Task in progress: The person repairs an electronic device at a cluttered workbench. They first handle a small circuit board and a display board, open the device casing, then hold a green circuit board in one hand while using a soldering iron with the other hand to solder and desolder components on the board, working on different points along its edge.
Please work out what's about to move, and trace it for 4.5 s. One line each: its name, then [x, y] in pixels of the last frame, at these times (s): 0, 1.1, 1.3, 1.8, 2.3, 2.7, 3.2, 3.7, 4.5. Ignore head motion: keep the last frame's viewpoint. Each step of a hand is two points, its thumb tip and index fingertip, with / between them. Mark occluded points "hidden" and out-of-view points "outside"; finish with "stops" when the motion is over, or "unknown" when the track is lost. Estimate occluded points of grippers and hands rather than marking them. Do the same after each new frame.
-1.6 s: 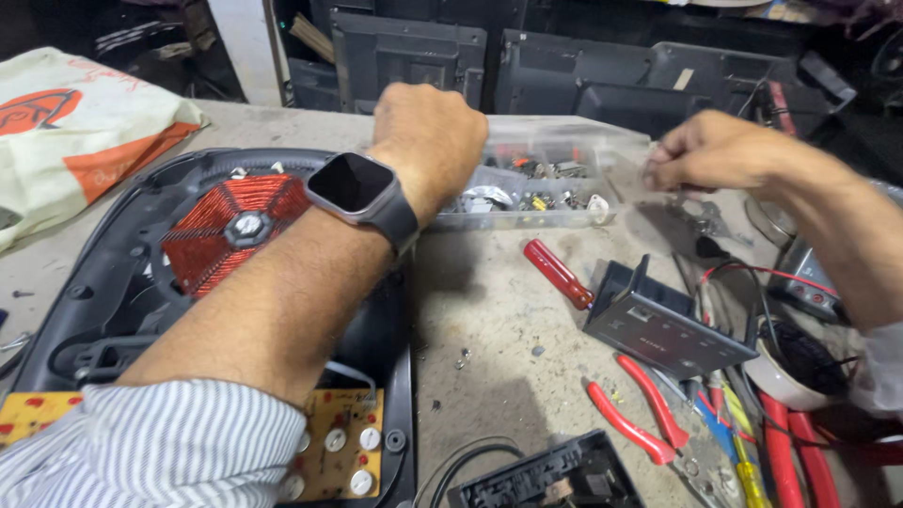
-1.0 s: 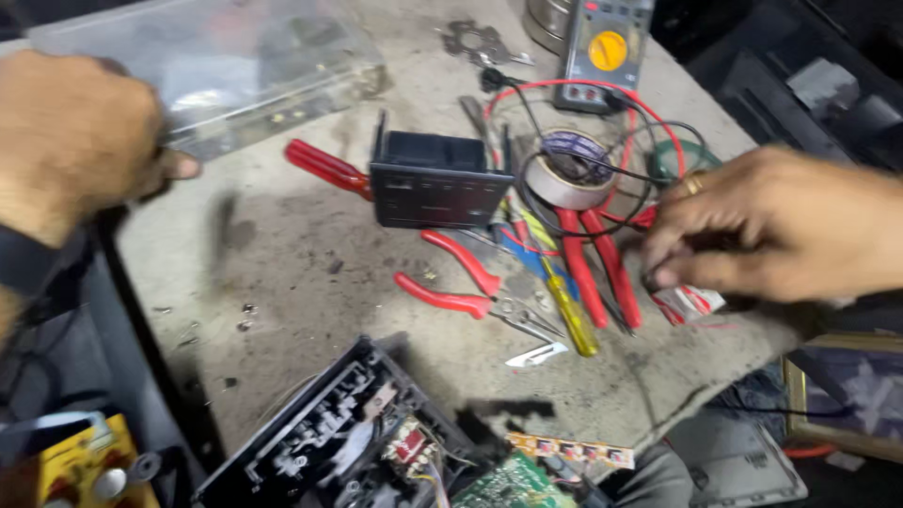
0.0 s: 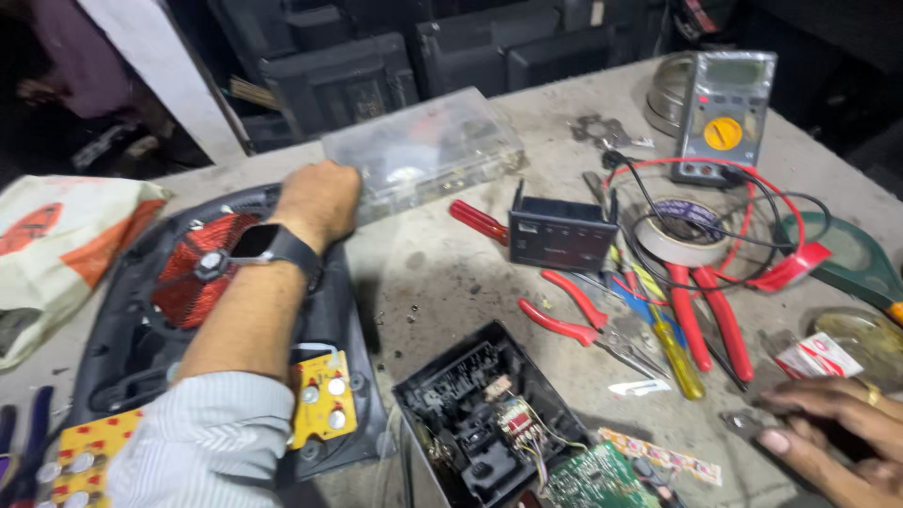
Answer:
green circuit board: [607, 483] [607, 483] [607, 483] [607, 483] [607, 483] [609, 483] [583, 474] [576, 469] [592, 465]
narrow button circuit board: [660, 456] [660, 456] [660, 456] [660, 456] [660, 456] [660, 456] [660, 456] [660, 456] [647, 420]
tiny metal components: [745, 421] [736, 412] [729, 410] stops
left hand: [342, 208]/[343, 198] [358, 205]/[340, 181] [356, 162]/[341, 121] [556, 371]/[535, 327] [482, 442]/[474, 408] [544, 469]/[546, 423] [532, 400]/[567, 378] [528, 391]/[559, 366] [569, 374]/[612, 345]
right hand: [773, 440]/[776, 401] [755, 405]/[760, 384] [757, 381]/[763, 365] [634, 369]/[606, 361] [711, 406]/[684, 371] outside/[657, 416] [604, 491]/[619, 417] [633, 441]/[604, 399] [656, 426]/[672, 410]

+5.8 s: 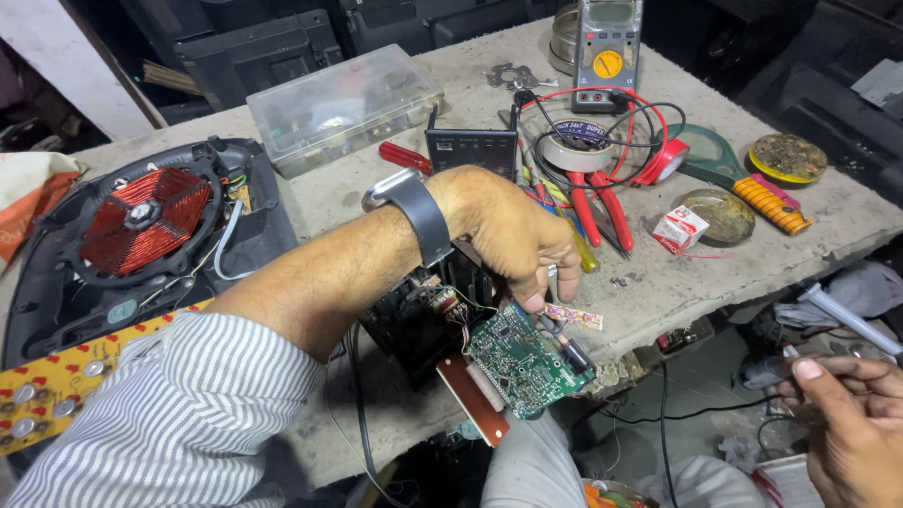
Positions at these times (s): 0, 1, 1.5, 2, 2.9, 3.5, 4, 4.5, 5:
green circuit board: [528, 360] [543, 353] [552, 357] [562, 354] stops
grey soldering iron: [851, 319] outside [699, 326] [641, 329] [628, 350] [659, 361] [651, 349] [668, 354] [688, 361]
narrow button circuit board: [571, 316] [583, 307] [591, 310] [598, 307] stops
left hand: [528, 310]/[566, 300] [559, 307]/[582, 303] [574, 310]/[598, 295] [586, 307]/[608, 283] [601, 301]/[621, 275] stops
right hand: [812, 369]/[827, 380] outside [889, 305]/[879, 312] [846, 294]/[850, 302] [874, 334]/[885, 319] [894, 354]/[890, 335] [887, 333]/[892, 312] [894, 345]/outside [894, 358]/[881, 332]

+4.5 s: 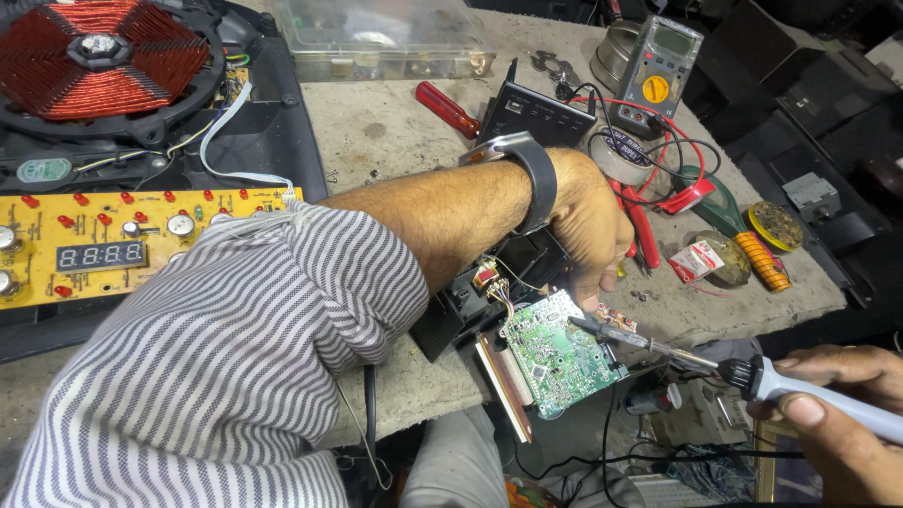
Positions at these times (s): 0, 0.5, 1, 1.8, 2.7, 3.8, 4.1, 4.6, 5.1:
grey soldering iron: [758, 378] [749, 386] [745, 368] [747, 371] [742, 367] [749, 369] stops
right hand: [798, 403]/[808, 388] [791, 413]/[785, 390] [794, 383]/[787, 373] [793, 384]/[788, 372] [790, 382]/[783, 369] [799, 381]/[793, 377] stops

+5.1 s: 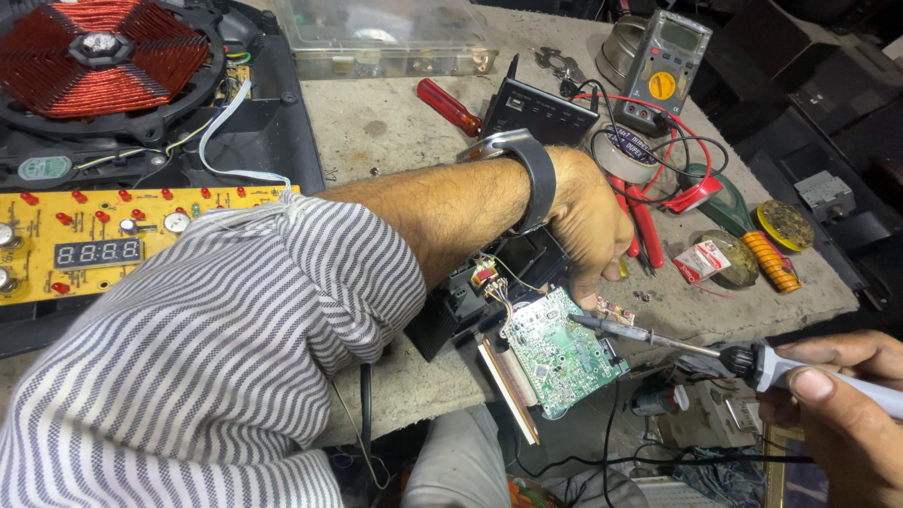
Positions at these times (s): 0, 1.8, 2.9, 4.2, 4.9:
green circuit board: [560, 351] [484, 362] [540, 367] [548, 370] [549, 370]
grey soldering iron: [761, 367] [704, 444] [751, 409] [750, 401] [756, 405]
narrow button circuit board: [614, 310] [541, 328] [601, 329] stops
left hand: [580, 310]/[593, 275] [501, 321]/[521, 329] [565, 320]/[575, 326] [573, 323]/[590, 301] [574, 323]/[580, 303]
right hand: [813, 379]/[809, 378] [720, 452]/[713, 443] [803, 431]/[795, 414] [805, 422]/[798, 407] [809, 424]/[800, 405]

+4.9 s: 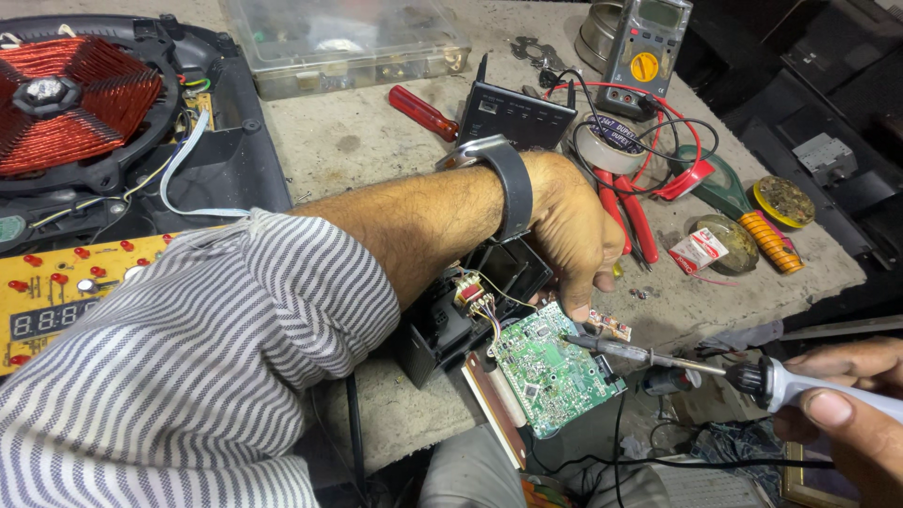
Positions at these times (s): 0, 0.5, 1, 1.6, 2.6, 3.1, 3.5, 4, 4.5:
green circuit board: [553, 368] [554, 368] [554, 369] [555, 368] [556, 368] [553, 366] [551, 367] [545, 367] [512, 345]
grey soldering iron: [768, 382] [763, 378] [765, 382] [768, 382] [766, 377] [763, 379] [758, 377] [775, 381] [754, 309]
narrow button circuit board: [608, 323] [607, 322] [608, 323] [607, 323] [606, 322] [603, 321] [602, 322] [596, 319] [547, 295]
left hand: [574, 319]/[580, 296] [575, 317]/[580, 292] [574, 321]/[587, 293] [575, 320]/[589, 291] [578, 317]/[591, 286] [573, 319]/[588, 289] [573, 320]/[581, 288] [558, 316]/[576, 288] [568, 251]/[576, 216]
right hand: [823, 399]/[813, 379] [815, 391]/[812, 379] [818, 396]/[810, 379] [825, 395]/[812, 379] [815, 389]/[808, 374] [814, 390]/[814, 381] [810, 389]/[808, 378] [820, 398]/[815, 384] [732, 388]/[781, 362]

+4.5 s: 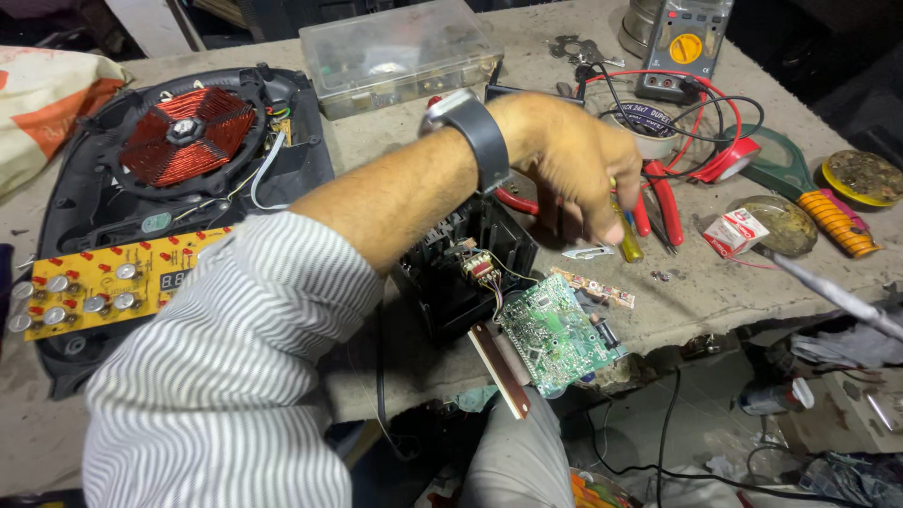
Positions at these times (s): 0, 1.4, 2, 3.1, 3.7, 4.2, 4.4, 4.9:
green circuit board: [556, 334] [542, 302] [537, 304] [555, 288] [523, 318] [513, 329] [514, 336] [493, 373]
grey soldering iron: [854, 306] [678, 255] [675, 240] [692, 207] [678, 248] [784, 303] [763, 288] [692, 322]
narrow button circuit board: [593, 286] [584, 250] [570, 249] [589, 258] [574, 289] [570, 318] [567, 327] [553, 355]
left hand: [609, 240]/[624, 207] [433, 360]/[513, 299] [428, 321]/[496, 269] [516, 311]/[541, 281] [462, 335]/[501, 289] [443, 332]/[502, 300] [455, 335]/[500, 311] [432, 357]/[489, 338]
right hand: [825, 397]/[892, 369] [599, 333]/[684, 274] [602, 335]/[686, 255] [627, 307]/[702, 219] [614, 351]/[696, 264] [845, 337]/[818, 309] [822, 292]/[772, 293] [727, 328]/[710, 315]

